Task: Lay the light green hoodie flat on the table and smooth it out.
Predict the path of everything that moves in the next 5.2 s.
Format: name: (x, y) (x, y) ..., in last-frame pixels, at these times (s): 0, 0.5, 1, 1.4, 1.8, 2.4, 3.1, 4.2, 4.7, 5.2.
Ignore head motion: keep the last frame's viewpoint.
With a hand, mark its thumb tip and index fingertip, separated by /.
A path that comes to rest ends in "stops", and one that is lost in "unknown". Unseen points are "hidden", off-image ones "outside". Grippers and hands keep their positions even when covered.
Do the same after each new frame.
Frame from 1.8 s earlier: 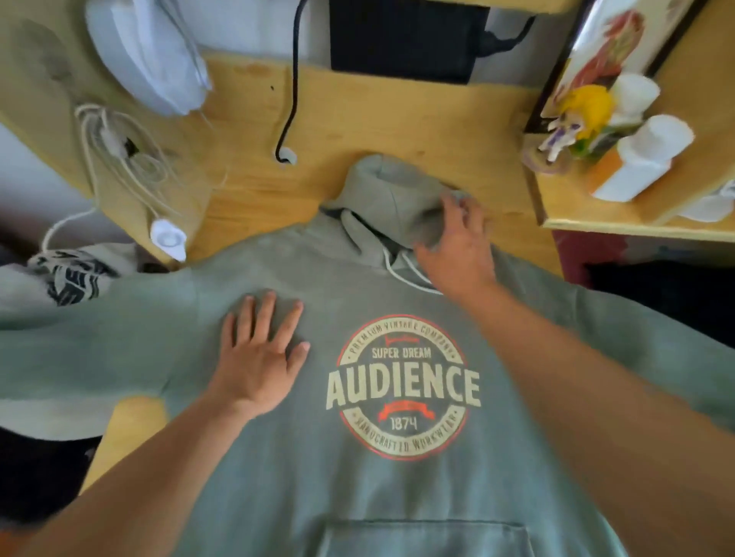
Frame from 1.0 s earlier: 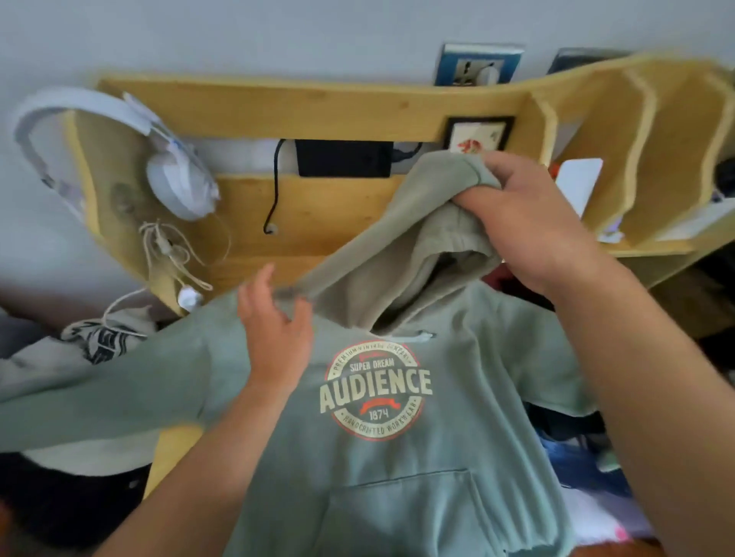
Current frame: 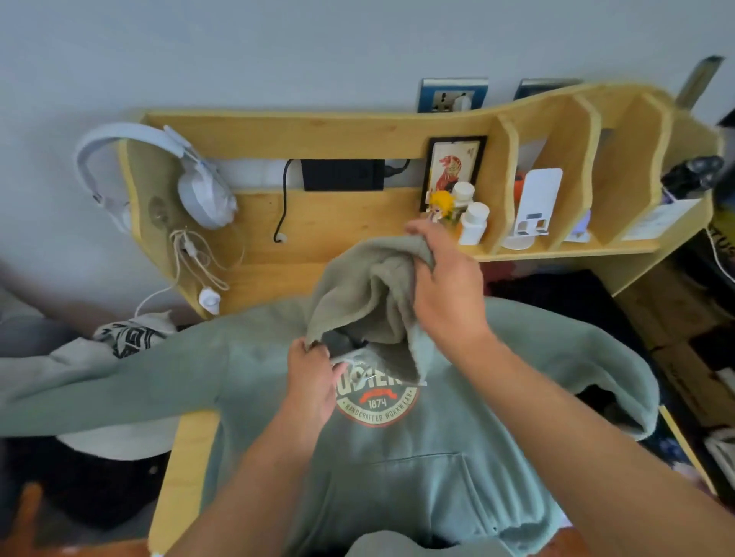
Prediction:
light green hoodie: (376, 402) (355, 424) (361, 427) (380, 429) (369, 423) (356, 420) (372, 419) (364, 441) (384, 432) (388, 433)
left hand: (329, 355)/(327, 340) (338, 403)/(328, 402) (307, 374)/(314, 376) (329, 402)/(321, 390) (315, 364)/(307, 373) (324, 328)/(316, 322) (321, 348)/(308, 338) (280, 336)/(290, 327) (280, 342)/(299, 343) (299, 350)/(328, 343)
right hand: (423, 255)/(405, 230) (369, 376)/(361, 364) (410, 487)/(391, 457) (422, 394)/(432, 362) (396, 413)/(391, 396) (354, 381)/(352, 373) (386, 342)/(387, 329) (341, 391)/(359, 390) (447, 283)/(444, 285) (423, 326)/(405, 321)

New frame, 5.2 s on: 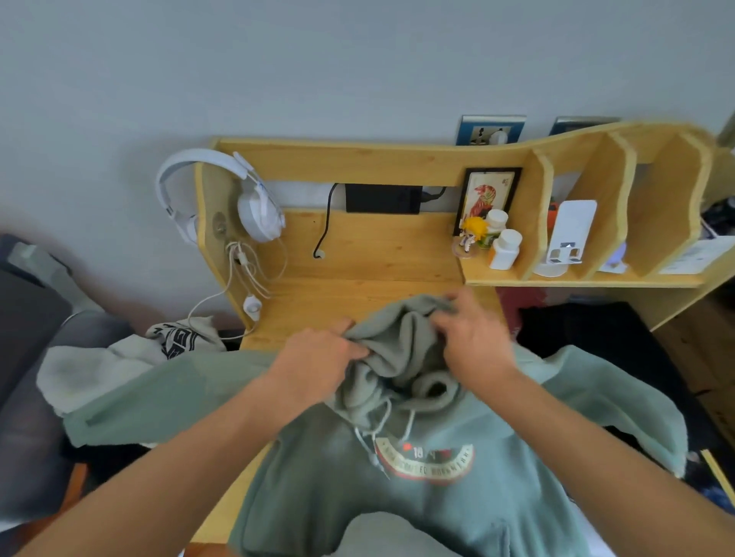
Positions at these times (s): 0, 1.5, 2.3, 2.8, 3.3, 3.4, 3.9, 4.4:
light green hoodie: (416, 442) (399, 478) (395, 479) (390, 472) (391, 477) (392, 477) (393, 474) (395, 481)
left hand: (337, 355)/(363, 351) (299, 394)/(301, 412) (322, 427)/(320, 431) (311, 414)/(304, 426) (327, 401)/(321, 402) (320, 392)/(307, 399) (298, 351)/(297, 340) (304, 349)/(300, 346)
right hand: (454, 342)/(436, 336) (471, 374)/(470, 375) (437, 451)/(430, 451) (475, 387)/(476, 390) (475, 439)/(473, 442) (485, 414)/(472, 416) (489, 356)/(482, 334) (471, 347)/(465, 340)

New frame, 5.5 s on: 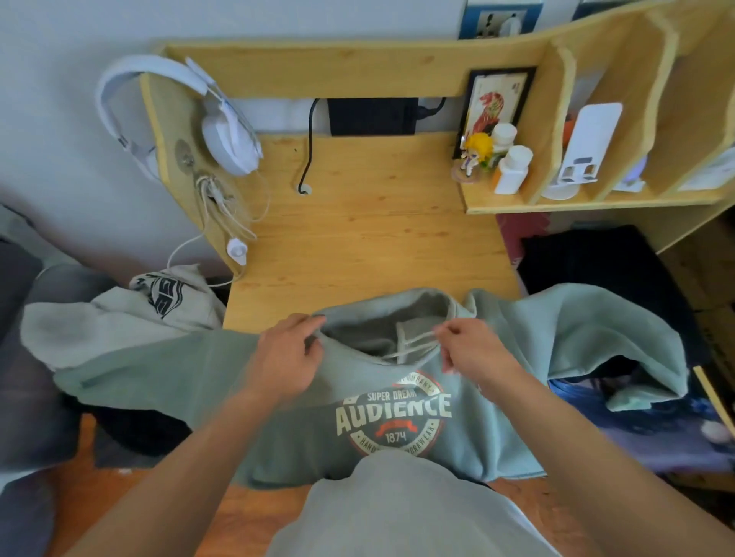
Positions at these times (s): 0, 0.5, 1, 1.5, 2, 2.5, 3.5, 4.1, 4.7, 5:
light green hoodie: (393, 419) (391, 422) (401, 418) (396, 394) (396, 386) (397, 391) (393, 341) stops
left hand: (316, 337)/(323, 318) (315, 343)/(325, 324) (286, 295)/(291, 289) (344, 304)/(348, 284) (361, 293)/(366, 292) (343, 284)/(355, 265) (374, 287)/(366, 266) (383, 294)/(371, 272) (314, 369)/(304, 344) (310, 347)/(301, 321)
right hand: (441, 329)/(437, 351) (440, 302)/(446, 278) (490, 268)/(485, 276) (416, 310)/(410, 289) (383, 317)/(392, 301) (411, 272)/(413, 266) (403, 265)/(412, 244) (398, 276)/(411, 253) (431, 349)/(444, 327) (426, 316)/(434, 296)

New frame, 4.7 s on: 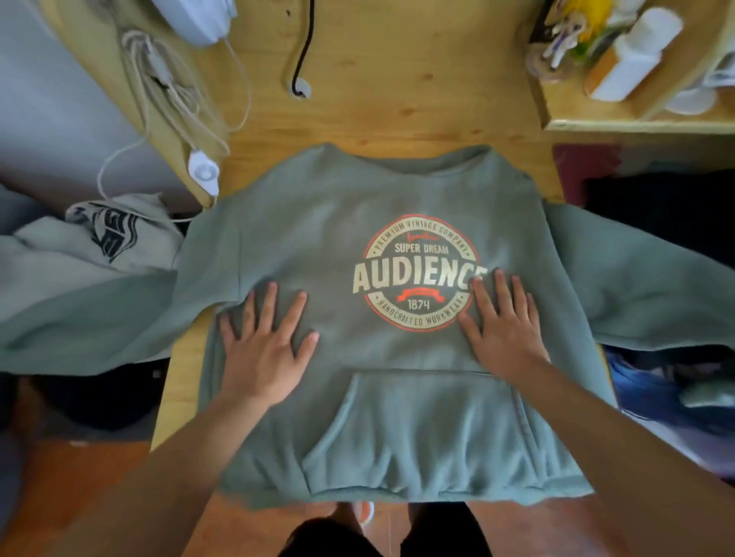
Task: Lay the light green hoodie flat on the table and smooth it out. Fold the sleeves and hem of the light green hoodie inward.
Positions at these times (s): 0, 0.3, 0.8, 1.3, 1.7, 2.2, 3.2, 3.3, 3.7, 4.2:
light green hoodie: (413, 316) (413, 316) (413, 316) (419, 318) (405, 320) (409, 309) (428, 322) (421, 325) (410, 323) (399, 321)
left hand: (310, 340)/(296, 305) (305, 310)/(293, 275) (308, 365)/(290, 329) (237, 450)/(239, 463) (205, 467)/(221, 493) (223, 450)/(206, 462) (187, 475)/(176, 488) (162, 481)/(155, 479) (206, 516)/(227, 503) (249, 427)/(239, 391)
right hand: (463, 320)/(479, 292) (461, 278)/(472, 251) (468, 293)/(477, 262) (583, 457)/(579, 456) (625, 455)/(677, 483) (605, 475)/(639, 461) (683, 465)/(666, 464) (677, 466)/(663, 470) (636, 475)/(657, 448) (369, 317)/(364, 267)

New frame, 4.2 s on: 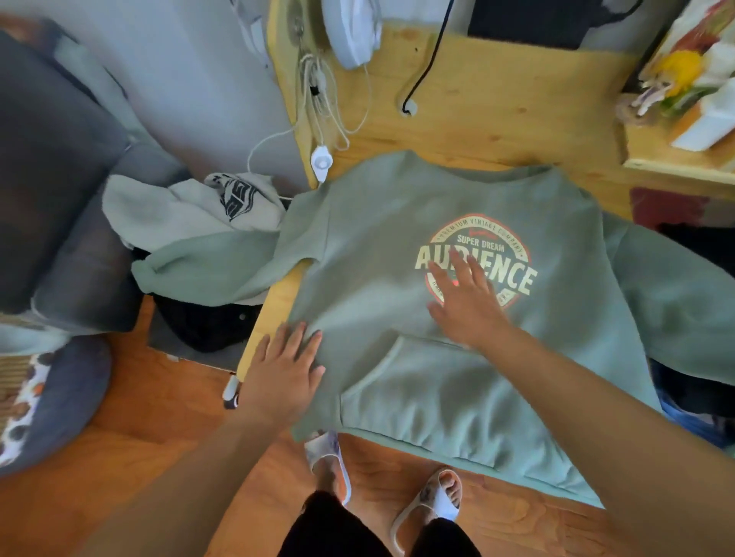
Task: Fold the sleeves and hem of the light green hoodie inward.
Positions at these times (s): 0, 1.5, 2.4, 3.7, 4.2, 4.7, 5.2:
light green hoodie: (457, 310) (372, 256) (463, 300) (452, 302) (452, 302) (507, 293) (492, 294)
left hand: (318, 365)/(313, 337) (138, 156)/(131, 135) (337, 259)/(311, 240) (329, 291)/(340, 252) (376, 262)/(378, 243) (536, 353)/(545, 314) (536, 339)/(539, 313)
right hand: (432, 301)/(436, 258) (310, 208)/(312, 210) (530, 315)/(530, 313) (352, 197)/(358, 180) (606, 315)/(611, 304) outside outside

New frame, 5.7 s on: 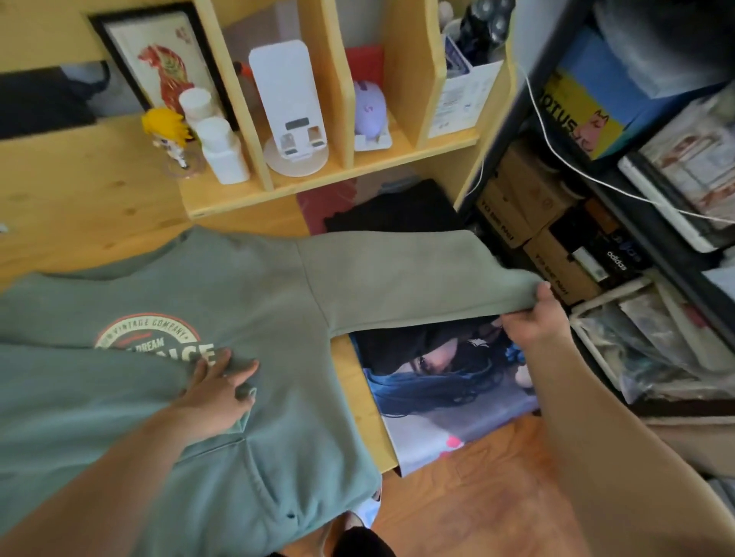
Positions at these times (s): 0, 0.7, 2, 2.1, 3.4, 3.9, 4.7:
light green hoodie: (161, 390) (164, 408) (175, 412) (178, 416) (198, 406) (189, 395) (189, 395)
left hand: (253, 389)/(254, 357) (7, 467)/(38, 461) (117, 527)/(76, 506) (110, 527)/(71, 503) (92, 427)/(76, 392) outside/(69, 537) outside
right hand: (539, 280)/(518, 282) (113, 489)/(125, 450) (152, 375)/(133, 324) (159, 368)/(152, 316) (205, 398)/(225, 350) (212, 475)/(210, 422) (348, 503)/(335, 493)

